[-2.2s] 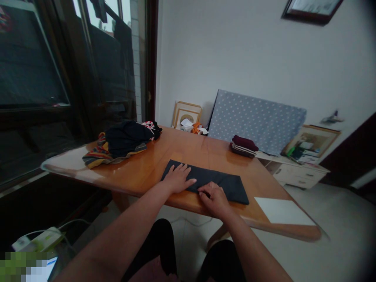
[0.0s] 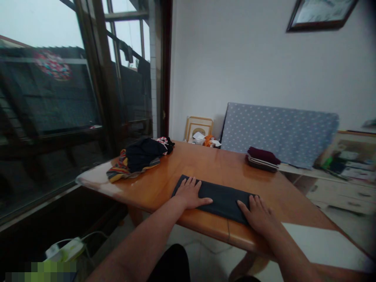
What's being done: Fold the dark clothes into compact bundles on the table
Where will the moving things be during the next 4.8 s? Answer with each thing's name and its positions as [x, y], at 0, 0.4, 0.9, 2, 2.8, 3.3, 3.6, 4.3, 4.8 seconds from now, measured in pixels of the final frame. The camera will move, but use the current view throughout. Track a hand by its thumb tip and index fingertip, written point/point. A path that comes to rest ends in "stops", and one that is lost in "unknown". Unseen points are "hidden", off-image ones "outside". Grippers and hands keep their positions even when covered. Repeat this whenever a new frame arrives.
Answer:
dark gray folded garment: [216, 199] [216, 199] [216, 199] [216, 199] [216, 199] [214, 196] [214, 196] [215, 194] [209, 191]
left hand: [210, 202]/[202, 183] [201, 202]/[193, 182] [193, 192]/[182, 177] [229, 201]/[223, 186] unknown
right hand: [242, 205]/[248, 197] [249, 217]/[241, 204] [241, 207]/[242, 199] [259, 198]/[260, 201] [255, 207]/[265, 211] [255, 208]/[261, 211] [257, 204]/[261, 209] [253, 193]/[252, 188] [241, 184]/[240, 179]

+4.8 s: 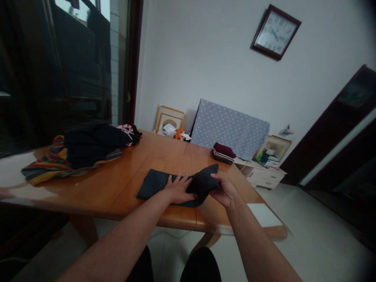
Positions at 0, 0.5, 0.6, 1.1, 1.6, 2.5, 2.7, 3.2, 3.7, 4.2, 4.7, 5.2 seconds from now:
dark gray folded garment: [183, 187] [181, 190] [178, 190] [163, 190] [160, 187] [165, 187] stops
left hand: [198, 200]/[194, 180] [175, 185]/[179, 178] [163, 178]/[168, 175] [149, 169]/[155, 171] [145, 166]/[152, 168] [151, 174]/[149, 166] [153, 167]/[155, 159] [164, 182]/[162, 174] unknown
right hand: [211, 177]/[210, 173] [201, 174]/[201, 171] [197, 173]/[198, 170] [162, 177]/[165, 174] [155, 179]/[157, 174] [189, 179]/[191, 181] [187, 175]/[187, 175] [169, 182]/[173, 173] [168, 183]/[173, 174] [194, 174]/[192, 172] [180, 171]/[178, 171] [177, 167]/[181, 173]

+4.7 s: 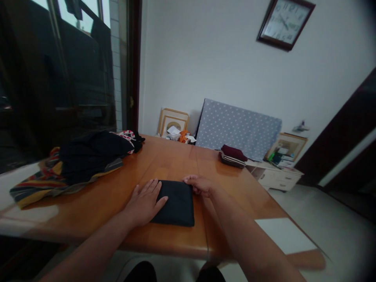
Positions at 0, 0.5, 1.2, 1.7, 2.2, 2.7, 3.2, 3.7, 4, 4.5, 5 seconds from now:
dark gray folded garment: [172, 202] [172, 202] [172, 202] [172, 202] [172, 202] [172, 202] [168, 204] [168, 202] [170, 200] [192, 175] [192, 217]
right hand: [186, 182]/[184, 181] [183, 178]/[187, 184] [174, 186]/[176, 179] [170, 198]/[176, 185] [171, 199]/[176, 185] [173, 197]/[177, 184] [187, 194]/[192, 199] [185, 196]/[191, 196] [189, 194]/[193, 193] [213, 189]/[214, 181] [231, 227]/[226, 226]

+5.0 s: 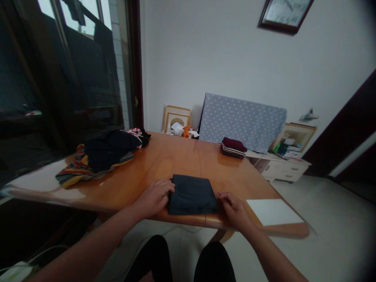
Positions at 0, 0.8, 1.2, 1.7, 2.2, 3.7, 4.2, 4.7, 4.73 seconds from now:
dark gray folded garment: [192, 195] [192, 195] [192, 195] [192, 195] [192, 195] [202, 192] [210, 197] stops
left hand: [166, 196]/[175, 194] [190, 200]/[189, 186] [190, 199]/[188, 186] [181, 188]/[181, 181] [153, 176]/[164, 175] unknown
right hand: [225, 202]/[220, 201] [220, 218]/[211, 203] [220, 222]/[213, 202] [220, 221]/[217, 201] [221, 219]/[226, 201] [225, 176]/[224, 173] [252, 196]/[253, 192] stops

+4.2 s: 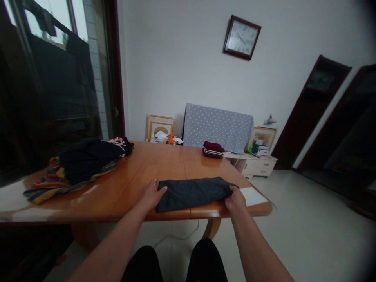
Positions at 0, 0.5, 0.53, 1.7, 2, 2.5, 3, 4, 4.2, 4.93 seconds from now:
dark gray folded garment: [194, 193] [194, 194] [194, 193] [178, 184] [178, 184] [178, 184] [178, 184] [169, 181] [170, 182] [162, 184]
left hand: [164, 186]/[161, 180] [169, 191]/[169, 187] [169, 191]/[169, 186] [169, 184]/[164, 175] [162, 181]/[156, 174] [171, 178]/[169, 173] [193, 188]/[188, 177] [191, 190]/[189, 176] [172, 176]/[175, 170] unknown
right hand: [228, 187]/[229, 184] [228, 186]/[229, 184] [228, 186]/[228, 184] [194, 181]/[200, 176] [195, 182]/[201, 176] [210, 180]/[214, 180] [207, 182]/[210, 181] [185, 170]/[184, 170] [181, 173]/[181, 171] [177, 180]/[177, 175]

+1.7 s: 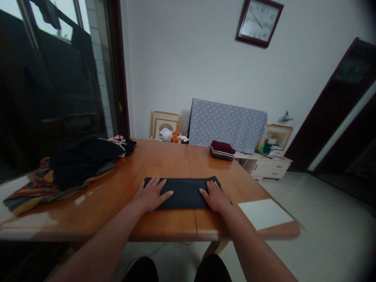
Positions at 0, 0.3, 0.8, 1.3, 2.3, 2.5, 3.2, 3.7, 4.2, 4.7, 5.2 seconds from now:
dark gray folded garment: [183, 193] [183, 193] [183, 193] [182, 193] [171, 192] [171, 194] [162, 194] [164, 194] [178, 189] [187, 189] [186, 187]
left hand: [171, 193]/[166, 181] [163, 190]/[157, 179] [174, 186]/[171, 179] [199, 201]/[194, 184] [198, 203]/[195, 183] [175, 183]/[179, 176] unknown
right hand: [201, 190]/[208, 183] [202, 191]/[209, 183] [219, 188]/[224, 188] [216, 190]/[219, 189] [190, 178]/[190, 177] [186, 181]/[185, 177] [181, 189]/[181, 181] [173, 192]/[176, 184] [176, 194]/[177, 183] [204, 182]/[203, 176] [207, 180]/[202, 177]

